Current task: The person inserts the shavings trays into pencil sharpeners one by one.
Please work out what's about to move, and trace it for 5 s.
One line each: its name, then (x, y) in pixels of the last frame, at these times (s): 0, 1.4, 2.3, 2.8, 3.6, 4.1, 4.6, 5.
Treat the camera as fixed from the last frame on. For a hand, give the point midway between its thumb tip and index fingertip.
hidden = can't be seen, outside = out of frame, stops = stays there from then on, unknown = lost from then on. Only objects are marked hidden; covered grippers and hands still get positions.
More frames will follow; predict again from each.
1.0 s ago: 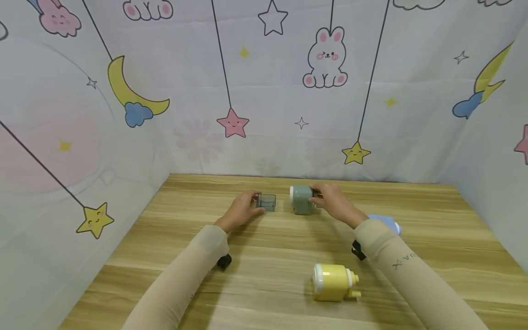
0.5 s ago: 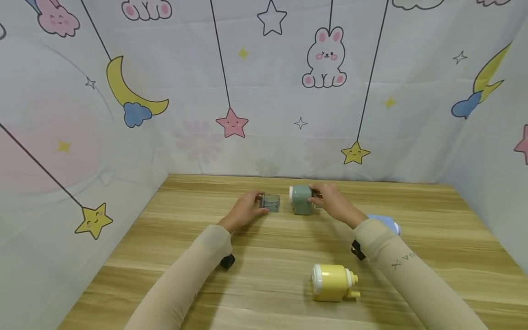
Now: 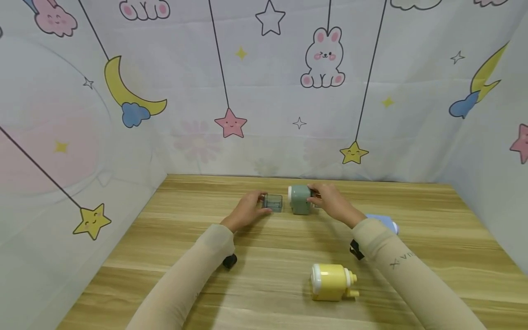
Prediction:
clear grey-blue shavings tray: (273, 203) (283, 204) stops
left hand: (265, 201) (275, 202) stops

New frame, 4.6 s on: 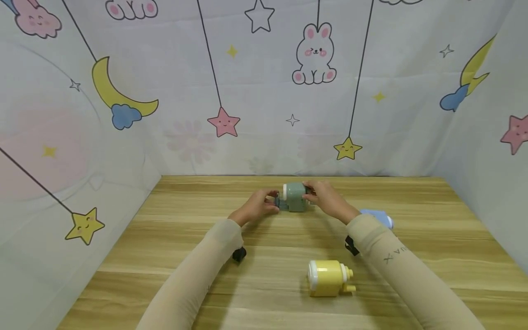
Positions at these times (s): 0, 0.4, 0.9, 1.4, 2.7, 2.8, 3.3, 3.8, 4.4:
left hand: (274, 200) (275, 200) (276, 200) (277, 200) (282, 200) stops

